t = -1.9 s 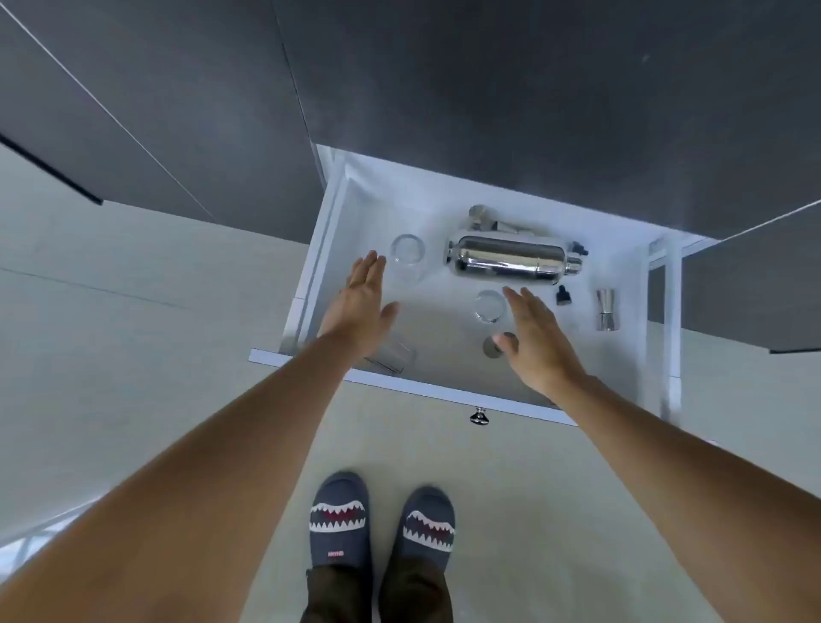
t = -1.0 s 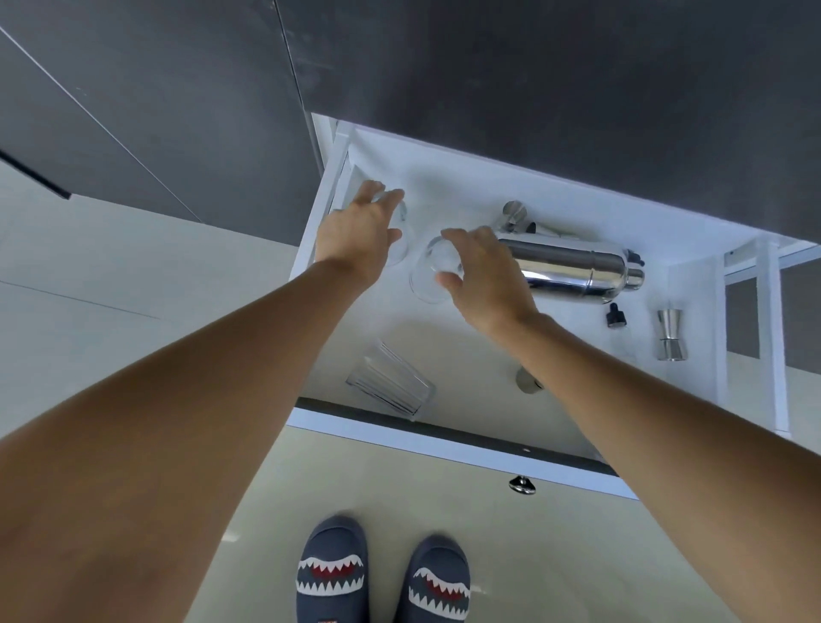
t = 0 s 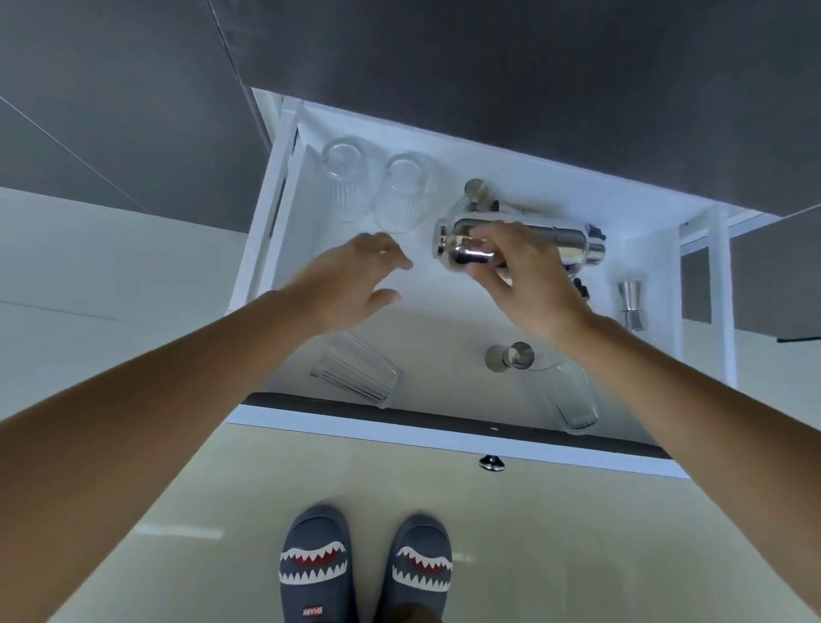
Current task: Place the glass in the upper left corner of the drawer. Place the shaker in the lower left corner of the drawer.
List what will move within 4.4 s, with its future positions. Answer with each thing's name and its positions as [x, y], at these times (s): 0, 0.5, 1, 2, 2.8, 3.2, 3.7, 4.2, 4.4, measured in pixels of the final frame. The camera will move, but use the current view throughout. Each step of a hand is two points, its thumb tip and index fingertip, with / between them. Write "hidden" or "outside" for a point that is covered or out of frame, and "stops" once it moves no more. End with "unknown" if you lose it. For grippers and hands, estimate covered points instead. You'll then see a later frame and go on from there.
clear ribbed glass with sticker: [357, 370] [383, 372] [361, 282] [337, 227] stops
clear ribbed glass: [568, 394] [566, 383] [574, 292] [383, 251] [396, 235] stops
steel cocktail shaker: [518, 244] [518, 244] [518, 244] [518, 244] [526, 247] [512, 277] [408, 327] [366, 360] [371, 366]
left hand: [399, 291]/[410, 254] [381, 400]/[394, 358] [376, 307]/[363, 255] [346, 240]/[323, 190] [473, 275]/[485, 217] [469, 289]/[468, 262] [368, 354]/[374, 312] [306, 382]/[326, 356] [306, 389]/[332, 365]
right hand: [472, 266]/[476, 238] [551, 427]/[574, 390] [560, 332]/[590, 290] [403, 247]/[397, 213] [589, 242]/[593, 232] [571, 263]/[566, 254] [457, 338]/[469, 301] [414, 385]/[430, 351] [415, 392]/[429, 360]

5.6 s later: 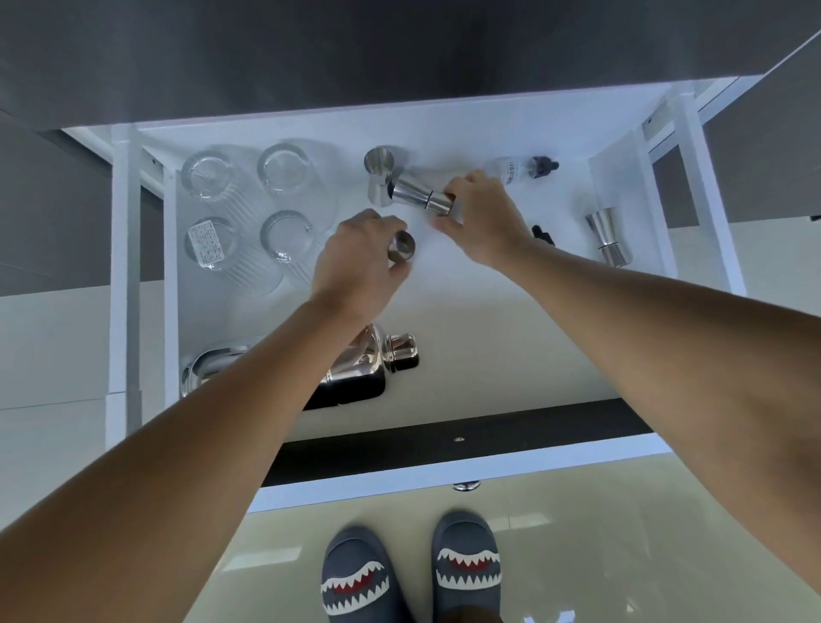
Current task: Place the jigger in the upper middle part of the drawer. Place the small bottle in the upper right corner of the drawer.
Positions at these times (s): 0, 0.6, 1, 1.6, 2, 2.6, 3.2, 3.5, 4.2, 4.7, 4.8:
steel jigger: [400, 248] [390, 232] [390, 235] [392, 236] [391, 235] [393, 231] stops
steel jigger: [422, 195] [426, 175] stops
steel jigger: [608, 236] [608, 236] [581, 229] [533, 214] [448, 228] [438, 222] stops
small clear dropper bottle with black cap: [525, 168] [525, 168] [525, 168] [525, 168] [525, 168] [525, 168] [547, 199] [536, 197] [512, 206] [553, 183] [553, 183]
small clear dropper bottle with black cap: [543, 236] [543, 236] [543, 236] [543, 236] [543, 236] [543, 236] [616, 212] [613, 214] [583, 197] [651, 163] [651, 163]
left hand: [411, 257]/[405, 231] [406, 246]/[397, 218] [415, 251]/[391, 209] [400, 243]/[386, 213] [394, 240]/[382, 211] [426, 212]/[408, 165] [527, 206]/[522, 188] [527, 217]/[510, 199] [505, 223]/[507, 200] [510, 304]/[480, 252] [481, 368]/[453, 312]
right hand: [437, 213]/[448, 197] [425, 175]/[430, 159] [559, 194]/[570, 158] [527, 222]/[536, 201] [442, 237]/[444, 210] [525, 248]/[560, 205] [598, 215]/[609, 204] [588, 228]/[593, 208] [553, 214]/[553, 193] [584, 298]/[590, 266] [564, 357]/[562, 330]

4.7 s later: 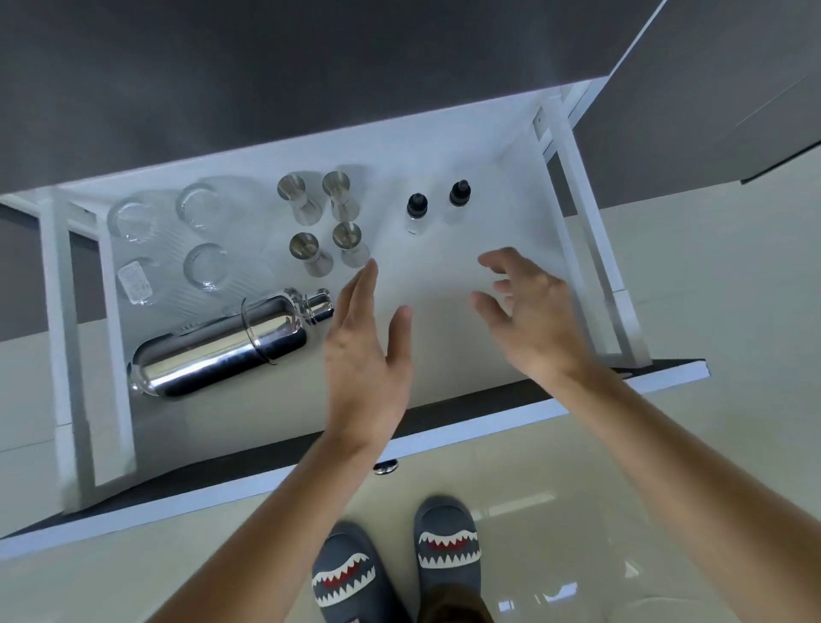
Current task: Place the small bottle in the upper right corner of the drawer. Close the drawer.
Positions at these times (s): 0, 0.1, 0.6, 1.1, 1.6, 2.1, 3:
white drawer with dark front and metal knob: [344, 302] [344, 302] [355, 299] [350, 253] [339, 216] [335, 187] [330, 169]
left hand: [401, 307]/[371, 264] [372, 368]/[347, 321] [288, 474]/[173, 429] [280, 384]/[138, 376] [263, 279]/[110, 291] [250, 200]/[95, 235] [233, 176]/[85, 184]
right hand: [476, 293]/[481, 263] [453, 348]/[456, 324] [386, 450]/[407, 363] [364, 378]/[420, 287] [343, 275]/[431, 197] [328, 197]/[451, 149] [331, 160]/[450, 109]

